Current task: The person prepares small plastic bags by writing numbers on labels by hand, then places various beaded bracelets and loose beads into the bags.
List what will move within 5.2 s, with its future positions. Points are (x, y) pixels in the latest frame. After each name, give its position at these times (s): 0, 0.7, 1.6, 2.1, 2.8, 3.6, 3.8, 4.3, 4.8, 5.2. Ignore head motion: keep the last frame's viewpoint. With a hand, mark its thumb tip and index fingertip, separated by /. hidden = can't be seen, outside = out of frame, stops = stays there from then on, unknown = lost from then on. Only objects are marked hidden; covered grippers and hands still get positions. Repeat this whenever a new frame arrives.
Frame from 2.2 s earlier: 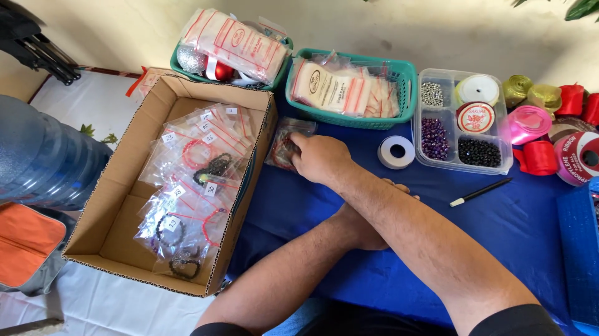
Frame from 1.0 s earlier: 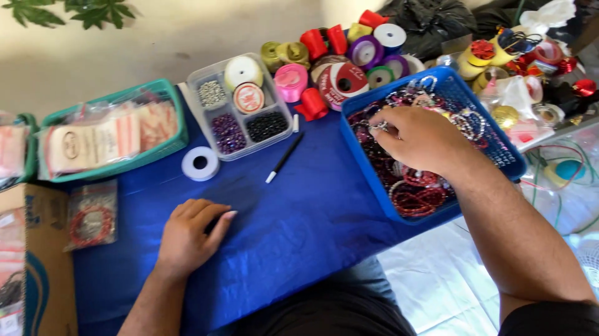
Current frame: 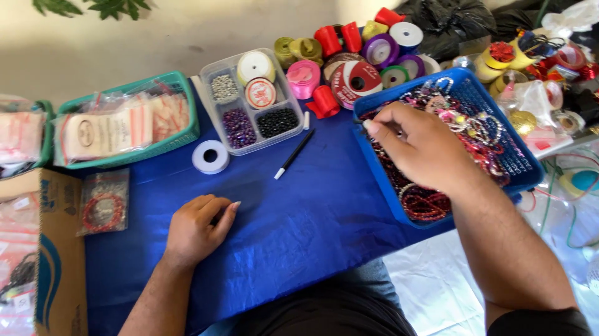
black beaded bracelet: (363, 129) (165, 208) (187, 229) (192, 229) (174, 235) stops
small clear zip bag: hidden hidden hidden hidden (193, 173) (217, 199) (221, 202) (220, 209) (213, 218) (218, 211)
left hand: (236, 207)/(228, 208) (218, 205)/(217, 202) (167, 136)/(157, 136) (167, 115)/(166, 114) (150, 149)/(156, 146) (198, 200)/(167, 171) (227, 224)/(207, 180) (218, 214)/(215, 191) (214, 210)/(217, 195) (232, 236)/(218, 186)
right hand: (370, 128)/(378, 129) (224, 192)/(226, 194) (237, 222)/(241, 207) (237, 228)/(240, 211) (226, 184)/(217, 174) (231, 191)/(228, 192) (226, 199)/(237, 202) (232, 187)/(233, 191) (233, 212)/(227, 205) (233, 215)/(231, 204)

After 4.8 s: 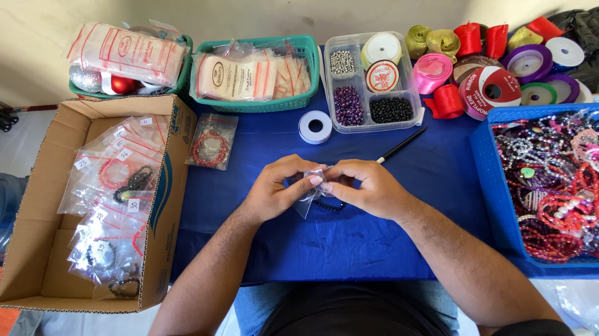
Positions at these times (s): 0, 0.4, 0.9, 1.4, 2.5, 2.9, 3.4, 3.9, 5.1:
black beaded bracelet: (328, 201) (328, 201) (328, 201) (328, 201) (314, 198) (315, 196) (329, 177) (317, 179) (323, 198)
small clear zip bag: (311, 189) (316, 184) (314, 186) (309, 172) (292, 154) (292, 154) (319, 179) (319, 178) (327, 178)
left hand: (316, 182)/(322, 169) (325, 213)/(324, 161) (323, 209)/(323, 169) (317, 186)/(308, 152) (305, 164)/(285, 136) (306, 165)/(286, 135) (324, 203)/(320, 160) (325, 202)/(321, 159) (310, 163)/(316, 164)
right hand: (329, 190)/(324, 182) (328, 194)/(327, 182) (326, 196)/(325, 184) (352, 153)/(346, 161) (325, 211)/(321, 192) (326, 198)/(334, 191) (335, 176)/(339, 169) (335, 182)/(328, 159) (347, 158)/(342, 148)

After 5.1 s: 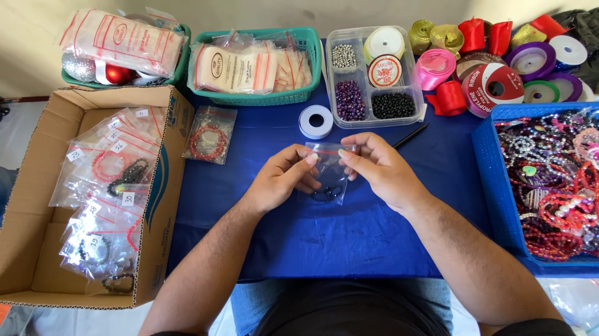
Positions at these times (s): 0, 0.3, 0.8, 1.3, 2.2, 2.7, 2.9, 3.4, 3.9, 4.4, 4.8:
black beaded bracelet: (326, 193) (324, 196) (327, 197) (329, 201) (336, 201) (333, 205) (332, 201) (318, 189) (271, 159) (203, 153) (199, 150)
small clear zip bag: (327, 175) (321, 176) (325, 179) (325, 186) (333, 185) (329, 188) (329, 185) (317, 167) (268, 135) (205, 135) (203, 132)
left hand: (310, 159)/(316, 160) (305, 154)/(312, 162) (308, 161)/(312, 162) (314, 167)/(315, 169) (315, 166)/(323, 166) (312, 163)/(319, 164) (308, 161)/(315, 162) (295, 145)/(306, 148) (321, 184)/(317, 157) (328, 188)/(328, 152) (330, 189)/(329, 151)
right hand: (347, 155)/(342, 145) (342, 155)/(339, 157) (344, 157)/(343, 162) (339, 166)/(339, 168) (331, 169)/(330, 167) (335, 166)/(333, 169) (341, 161)/(340, 169) (330, 183)/(340, 143) (280, 146)/(278, 134) (207, 140)/(209, 122) (208, 141)/(213, 129)

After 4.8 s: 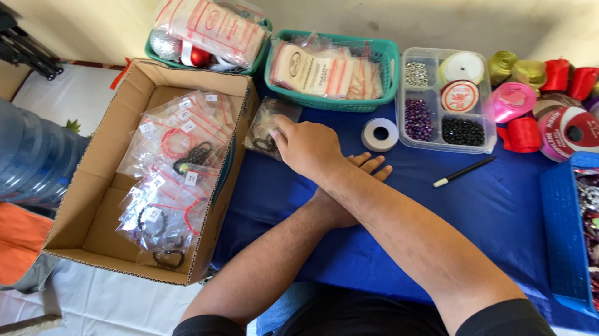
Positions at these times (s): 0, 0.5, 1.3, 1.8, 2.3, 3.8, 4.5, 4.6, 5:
black beaded bracelet: (264, 143) (283, 146) stops
small clear zip bag: (271, 127) (285, 131) stops
silver beaded bracelet: hidden hidden hidden (554, 203) (390, 210) (393, 208) (398, 212) stops
small clear zip bag: hidden hidden hidden hidden hidden (396, 134) (378, 215) (377, 211) (372, 202)
left hand: (382, 205)/(387, 168) (381, 208)/(385, 172) (379, 206)/(384, 170) (382, 202)/(384, 167) (376, 188)/(377, 178) (404, 125)/(402, 108) (383, 185)/(393, 188) (382, 186)/(391, 190) (382, 192)/(373, 184)
right hand: (275, 136)/(279, 126) (490, 172)/(494, 165) outside (566, 206)/(570, 196) (396, 207)/(398, 201) (396, 200)/(402, 198) (405, 188)/(407, 186) (406, 190)/(409, 187) (410, 193)/(414, 194)

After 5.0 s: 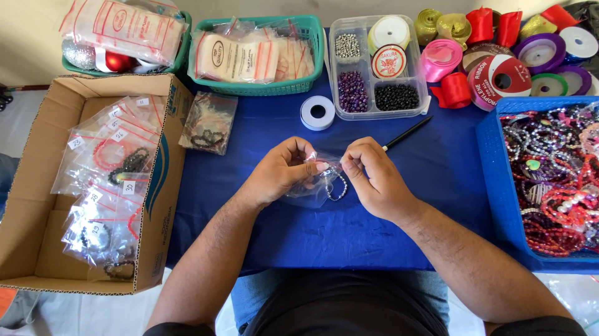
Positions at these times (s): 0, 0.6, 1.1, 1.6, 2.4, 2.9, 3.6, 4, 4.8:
silver beaded bracelet: (335, 185) (335, 185) (335, 185) (338, 181) (341, 166) (335, 166) (319, 198) (326, 196) (325, 189)
small clear zip bag: (312, 179) (316, 183) (304, 162) (306, 161) (324, 173) (326, 172) (324, 181) (327, 177) (326, 169)
left hand: (321, 167)/(313, 160) (329, 179)/(338, 156) (318, 164)/(311, 135) (319, 170)/(310, 135) (329, 189)/(330, 151) (331, 190)/(330, 146) (323, 169)/(325, 148) (323, 159)/(322, 155) (323, 164)/(325, 159)
right hand: (344, 163)/(348, 163) (343, 163)/(345, 162) (333, 177)/(337, 161) (337, 177)/(343, 172) (358, 156)/(358, 151) (347, 166)/(348, 156) (347, 160)/(345, 154) (347, 158)/(343, 158) (347, 157)/(347, 159)

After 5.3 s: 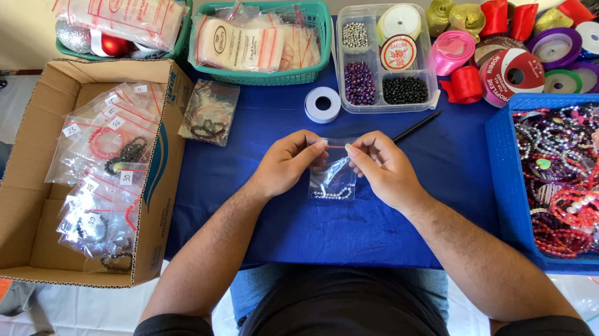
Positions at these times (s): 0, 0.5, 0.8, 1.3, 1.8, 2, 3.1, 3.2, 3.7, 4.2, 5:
silver beaded bracelet: (332, 193) (334, 194) (335, 195) (336, 197) (337, 202) (337, 202) (326, 191) (326, 190) (324, 185) (275, 147) (200, 138)
small clear zip bag: (333, 169) (335, 170) (336, 174) (338, 173) (339, 183) (339, 182) (330, 169) (329, 167) (327, 158) (275, 116) (204, 115)
left hand: (319, 146)/(324, 149) (322, 151)/(323, 149) (324, 153)/(323, 152) (325, 153)/(325, 152) (325, 156)/(329, 156) (326, 157)/(330, 158) (309, 143)/(311, 145) (310, 142)/(311, 145) (303, 132)/(307, 136) (329, 158)/(322, 143) (336, 176)/(332, 158)
right hand: (353, 152)/(354, 153) (355, 150)/(357, 150) (351, 157)/(355, 154) (352, 155)/(356, 156) (341, 161)/(340, 158) (342, 160)/(340, 160) (353, 150)/(352, 154) (358, 147)/(352, 149) (339, 175)/(343, 160) (289, 130)/(282, 104) (208, 130)/(211, 104)

